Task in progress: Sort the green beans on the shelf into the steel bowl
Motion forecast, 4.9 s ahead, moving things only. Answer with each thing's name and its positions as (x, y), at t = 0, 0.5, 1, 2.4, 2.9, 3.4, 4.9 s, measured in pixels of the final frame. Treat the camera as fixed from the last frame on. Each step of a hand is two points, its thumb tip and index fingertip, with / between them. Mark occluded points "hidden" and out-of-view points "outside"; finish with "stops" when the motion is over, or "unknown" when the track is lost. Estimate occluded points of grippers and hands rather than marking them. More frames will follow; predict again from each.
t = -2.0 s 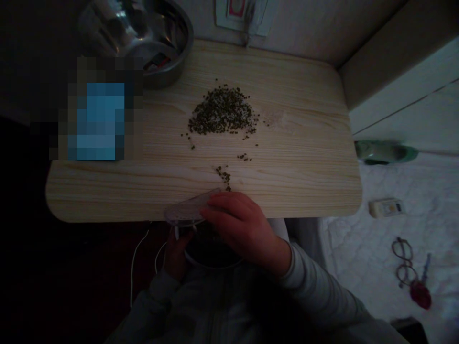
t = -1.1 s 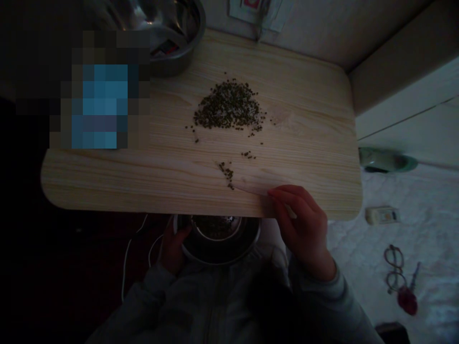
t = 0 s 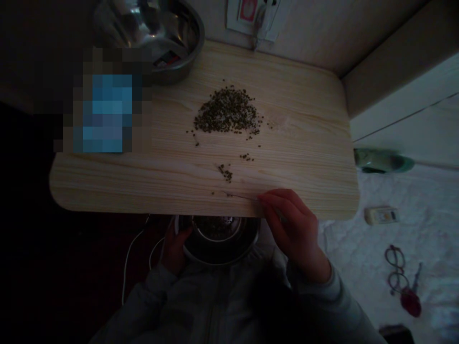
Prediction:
steel bowl with mung beans: (218, 235) (216, 233) (213, 229) (212, 226) (208, 224) (210, 224) (214, 237)
clear plastic scraper: (245, 201) (234, 188) (226, 182) (222, 208) (214, 203) (255, 186) (255, 157)
small cluster of mung beans: (226, 174) (226, 175) (226, 178) (230, 209) stops
left hand: (193, 227)/(192, 217) (191, 224)/(191, 216) (191, 235)/(186, 230) (186, 229)/(188, 221) (186, 227)/(188, 219) (186, 228)/(184, 221) (188, 237)/(189, 232)
right hand: (267, 208)/(256, 200) (255, 191)/(248, 185) (244, 183)/(238, 175) (238, 216)/(229, 204) (227, 211)/(225, 200) (270, 196)/(267, 187) (269, 158)/(263, 156)

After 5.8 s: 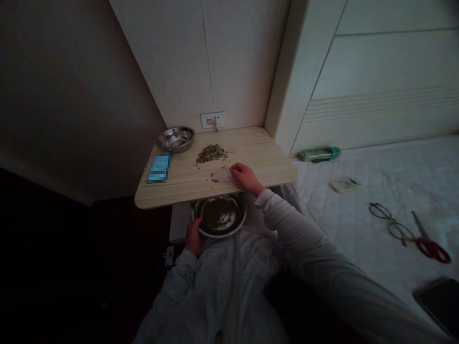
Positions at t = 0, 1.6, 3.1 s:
clear plastic scraper: (223, 174) (199, 177) (219, 172)
right hand: (231, 171)/(229, 173) (205, 174)/(205, 174) (226, 168)/(224, 170)

